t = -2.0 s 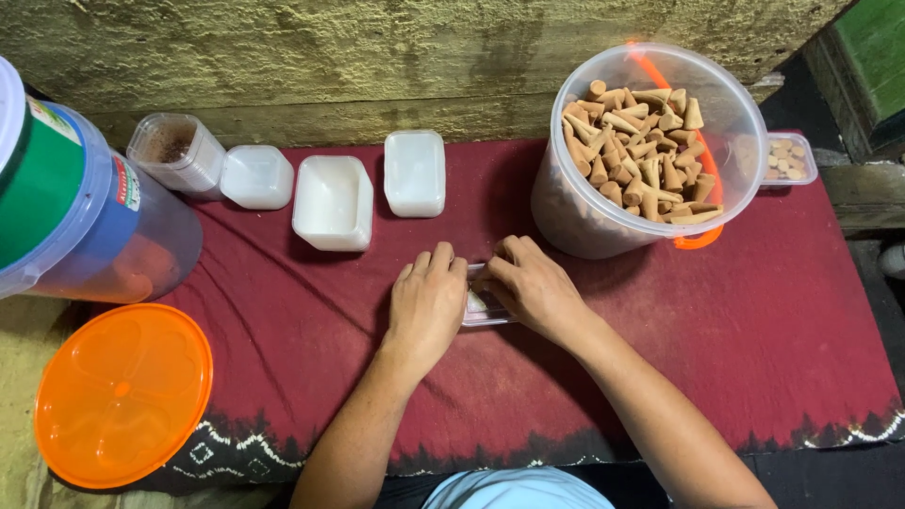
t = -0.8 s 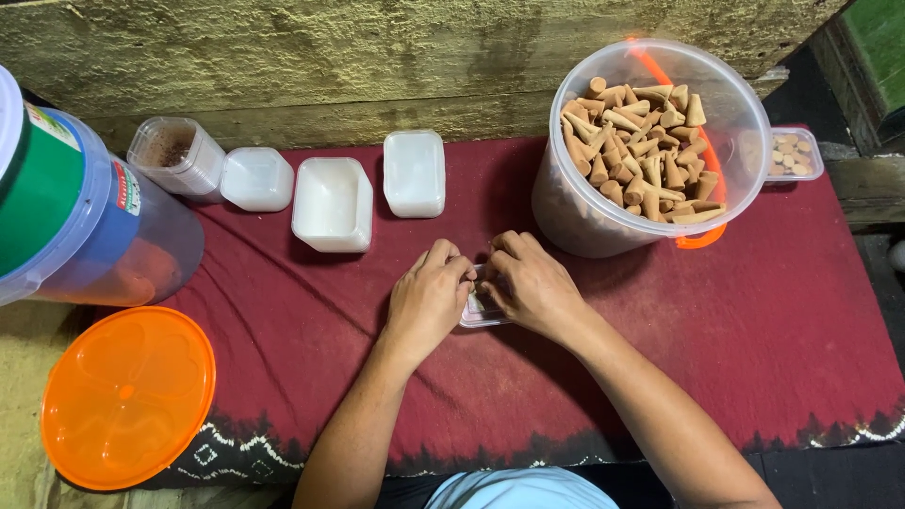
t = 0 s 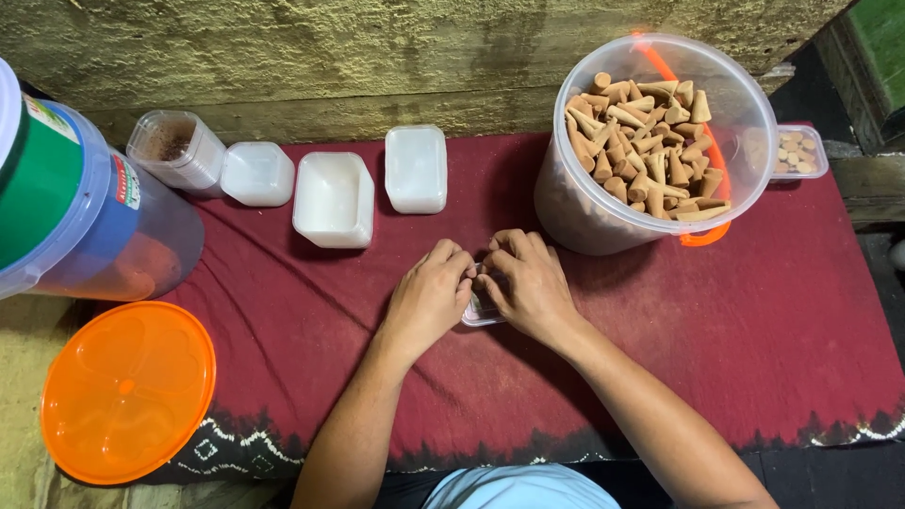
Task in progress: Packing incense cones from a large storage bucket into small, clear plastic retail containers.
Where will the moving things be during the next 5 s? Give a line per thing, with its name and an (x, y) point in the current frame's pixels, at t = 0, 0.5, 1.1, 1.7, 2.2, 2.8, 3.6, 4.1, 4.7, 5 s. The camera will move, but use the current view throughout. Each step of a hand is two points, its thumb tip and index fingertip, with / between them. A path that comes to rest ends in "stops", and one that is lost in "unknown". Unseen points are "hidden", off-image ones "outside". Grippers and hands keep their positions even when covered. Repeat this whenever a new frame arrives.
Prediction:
tan incense cone: hidden hidden hidden hidden hidden hidden hidden (812, 88) (874, 112) (896, 125)
left hand: (462, 285)/(464, 276) (457, 274)/(456, 276) (431, 252)/(447, 266) (652, 115)/(654, 103) (649, 99)/(638, 115) (652, 121)/(642, 123) (657, 147)/(646, 138) (683, 165)/(684, 151) (694, 176)/(688, 164) (679, 163)/(684, 154)
right hand: (483, 278)/(492, 273) (487, 274)/(491, 269) (547, 298)/(564, 311) (727, 108)/(727, 93) (740, 116)/(723, 106) (749, 120)/(725, 110) (714, 162)/(709, 147) (751, 114)/(766, 100) (800, 130)/(812, 119) (829, 139)/(839, 129)

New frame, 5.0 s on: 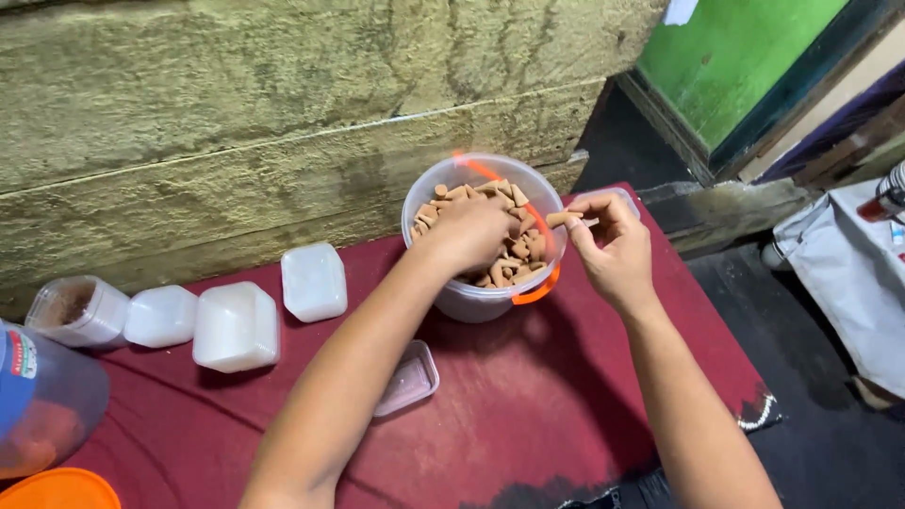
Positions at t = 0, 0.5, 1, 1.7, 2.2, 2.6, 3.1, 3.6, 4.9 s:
tan incense cone: hidden hidden (366, 377) hidden hidden (387, 365) (403, 378) stops
tan incense cone: (561, 219) (570, 236) (439, 389) hidden hidden hidden (413, 373) stops
left hand: (500, 245)/(503, 238) (500, 249)/(503, 234) (348, 387)/(352, 375) (386, 374)/(380, 370) (385, 374)/(378, 364) (376, 376)/(373, 361) (382, 427)/(372, 342) (378, 440)/(373, 357) (407, 223)/(402, 229)
right hand: (571, 219)/(573, 212) (578, 237)/(583, 231) (444, 390)/(438, 382) (404, 367)/(402, 359) (400, 366)/(401, 357) (404, 365)/(402, 349) (412, 405)/(405, 326) (448, 418)/(417, 339) (497, 213)/(501, 208)

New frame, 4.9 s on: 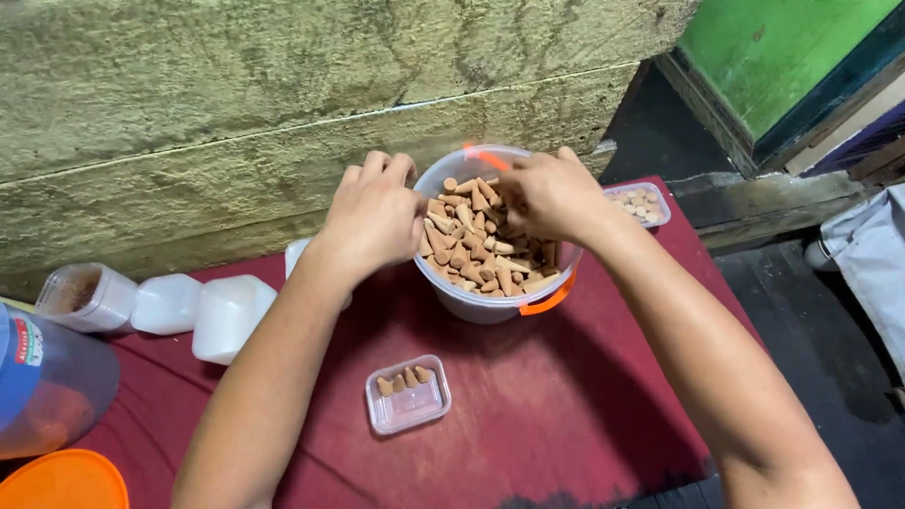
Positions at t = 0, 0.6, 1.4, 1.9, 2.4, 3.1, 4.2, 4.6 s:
tan incense cone: hidden hidden (418, 211) (348, 385) (372, 389) hidden hidden hidden
tan incense cone: hidden hidden hidden (487, 244) (387, 387) (393, 387) (388, 386) (384, 386)
left hand: (415, 217)/(410, 222) (425, 232)/(419, 227) (395, 210)/(400, 201) (333, 387)/(345, 381) (367, 402)/(365, 399) (376, 405)/(372, 399) stops
right hand: (513, 207)/(517, 202) (516, 197)/(519, 181) (525, 189)/(515, 179) (484, 247)/(477, 241) (390, 403)/(398, 399) (397, 402)/(402, 397) (392, 401)/(395, 397) (391, 396)/(396, 398)

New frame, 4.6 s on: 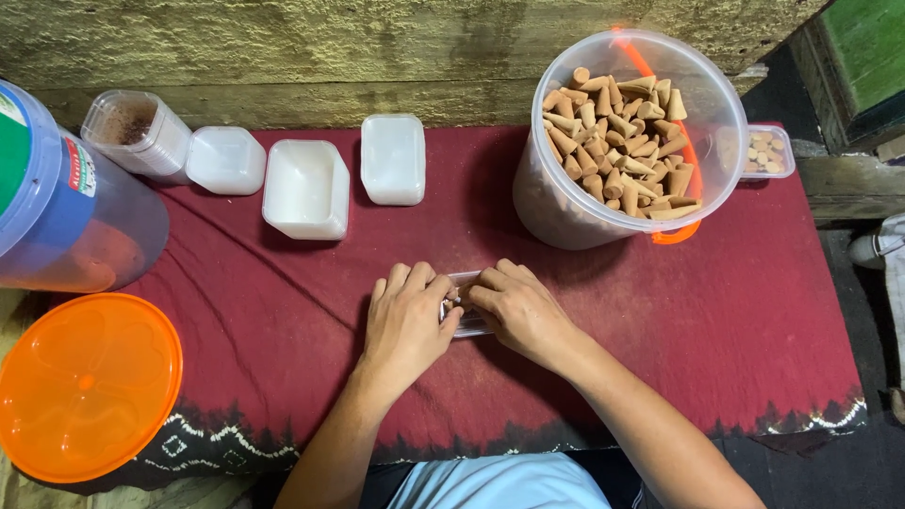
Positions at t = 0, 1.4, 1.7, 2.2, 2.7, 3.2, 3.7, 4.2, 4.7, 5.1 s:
tan incense cone: (458, 296) (473, 310) stops
tan incense cone: hidden hidden hidden hidden hidden (478, 226) (483, 297) (478, 295) hidden hidden
tan incense cone: hidden hidden hidden hidden hidden (718, 157) (505, 293) (494, 297) hidden hidden
left hand: (453, 314)/(445, 303) (568, 100)/(561, 105) (567, 98)/(565, 104) (565, 138)/(554, 134) (570, 130)/(558, 129) (485, 241)/(493, 227) (481, 309)/(484, 297) (477, 305)/(473, 301) stops
right hand: (473, 306)/(478, 309) (576, 159)/(578, 129) (571, 142)/(579, 128) (706, 103)/(702, 87) (703, 110)/(696, 89) (735, 150)/(746, 143) (505, 303)/(509, 297) stops

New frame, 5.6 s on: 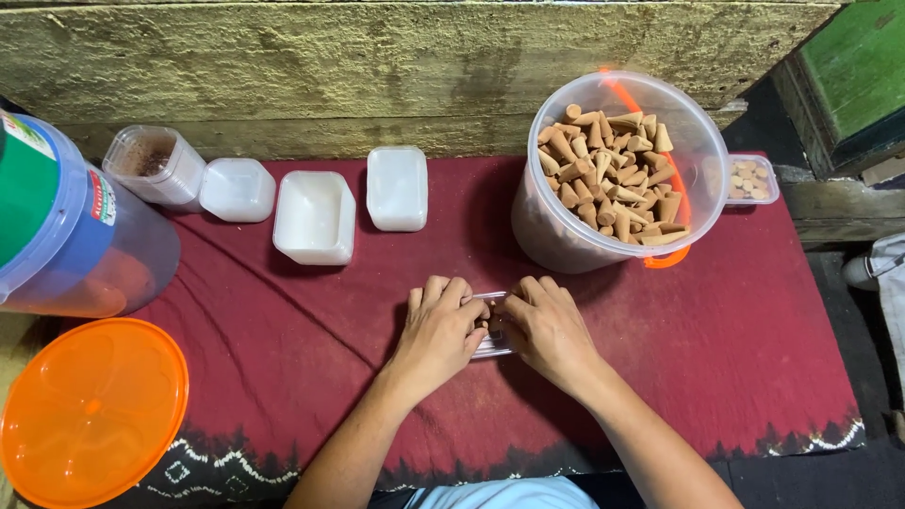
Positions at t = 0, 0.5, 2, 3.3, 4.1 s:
left hand: (480, 335)/(480, 323) (470, 323)/(470, 307) (592, 170)/(621, 150) (585, 191)/(592, 189) (595, 160)/(603, 158)
right hand: (506, 326)/(510, 320) (565, 318)/(568, 310) (650, 205)/(639, 191) (664, 161)/(652, 134) (634, 210)/(637, 193)

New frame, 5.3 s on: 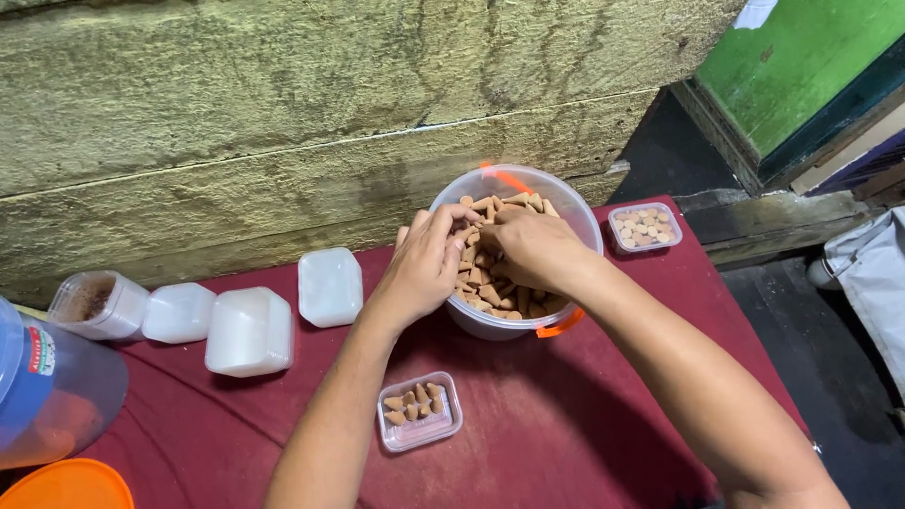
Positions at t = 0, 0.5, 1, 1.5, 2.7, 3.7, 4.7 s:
tan incense cone: (475, 219) (454, 231) (368, 400) (363, 439) (378, 423) (372, 420) (373, 443)
tan incense cone: hidden (521, 254) (458, 432) (400, 435) (387, 425) (379, 426) (385, 440)
left hand: (456, 244)/(471, 219) (451, 240)/(467, 217) (372, 405)/(377, 384) (372, 437)/(375, 431) (386, 437)/(383, 434) (379, 440)/(373, 435) (301, 417)/(326, 383)
right hand: (499, 265)/(500, 244) (541, 263)/(543, 248) (481, 419)/(474, 421) (414, 433)/(425, 429) (405, 431)/(408, 429) (396, 437)/(396, 431) (533, 362)/(558, 374)

